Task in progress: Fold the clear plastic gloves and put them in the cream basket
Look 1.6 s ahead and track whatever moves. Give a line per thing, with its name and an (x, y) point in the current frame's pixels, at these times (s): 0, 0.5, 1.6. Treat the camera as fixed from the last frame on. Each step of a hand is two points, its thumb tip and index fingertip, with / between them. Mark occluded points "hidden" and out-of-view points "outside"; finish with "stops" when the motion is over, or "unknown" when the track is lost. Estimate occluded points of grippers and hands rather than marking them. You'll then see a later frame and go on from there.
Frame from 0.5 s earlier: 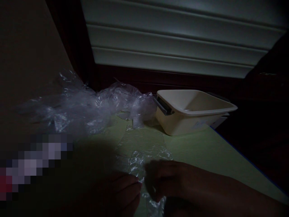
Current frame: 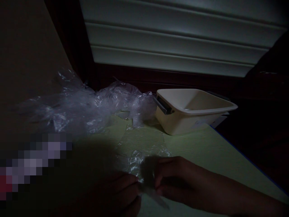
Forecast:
right hand: (157, 192)/(157, 200) (154, 181)/(153, 187) (151, 179)/(153, 182)

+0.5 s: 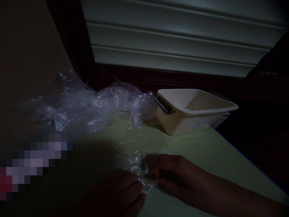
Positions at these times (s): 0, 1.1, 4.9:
clear plastic glove: (140, 167) (139, 166) (149, 161)
left hand: (143, 199)/(145, 199) (142, 197)/(136, 202) unknown
right hand: (155, 181)/(154, 186) (152, 179)/(154, 182) (169, 162)/(165, 163)

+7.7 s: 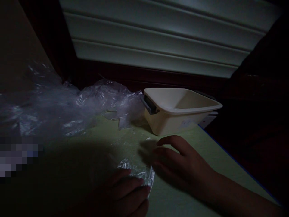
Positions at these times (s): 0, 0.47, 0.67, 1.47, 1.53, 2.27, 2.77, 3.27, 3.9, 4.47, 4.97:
clear plastic glove: (132, 166) (133, 165) (133, 166) (136, 165) (136, 165) (133, 166) (135, 181) (133, 183) (127, 180) (130, 180) (130, 178)
right hand: (158, 162)/(153, 159) (164, 161)/(151, 163) (156, 159)/(149, 160) outside/(147, 189) outside/(150, 192) (154, 172)/(154, 175) (154, 173)/(146, 168) (156, 161)/(143, 162) (145, 149)/(144, 147) (146, 152)/(145, 148) (144, 150)/(143, 139)

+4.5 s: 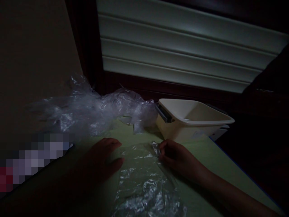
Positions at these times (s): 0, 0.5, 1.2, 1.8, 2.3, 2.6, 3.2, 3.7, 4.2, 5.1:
clear plastic glove: (145, 181) (146, 179) (145, 179) (145, 184) (144, 186) (145, 186) (145, 188) (144, 188) (144, 187) (143, 184)
right hand: (160, 156)/(160, 153) (160, 154)/(157, 144) (158, 154)/(158, 152) (160, 156)/(162, 157) (161, 156)/(160, 161) (163, 156)/(157, 164) (161, 161)/(161, 165) (162, 164)/(157, 169) (159, 160)/(154, 152) (159, 162)/(158, 152)

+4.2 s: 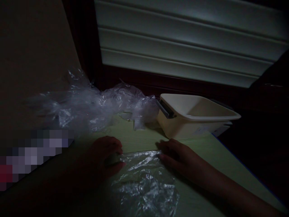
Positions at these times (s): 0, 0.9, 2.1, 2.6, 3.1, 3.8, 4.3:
clear plastic glove: (144, 183) (143, 180) (142, 178) (139, 178) (139, 177) (141, 176) (141, 178)
left hand: (119, 159)/(120, 156) (120, 154)/(119, 161) (120, 155)/(121, 162) (118, 155)/(122, 165) unknown
right hand: (160, 156)/(155, 148) (159, 158)/(159, 148) (163, 157)/(161, 159) (167, 175)/(147, 154) outside/(137, 170) (162, 175)/(153, 155) (159, 173)/(161, 162)

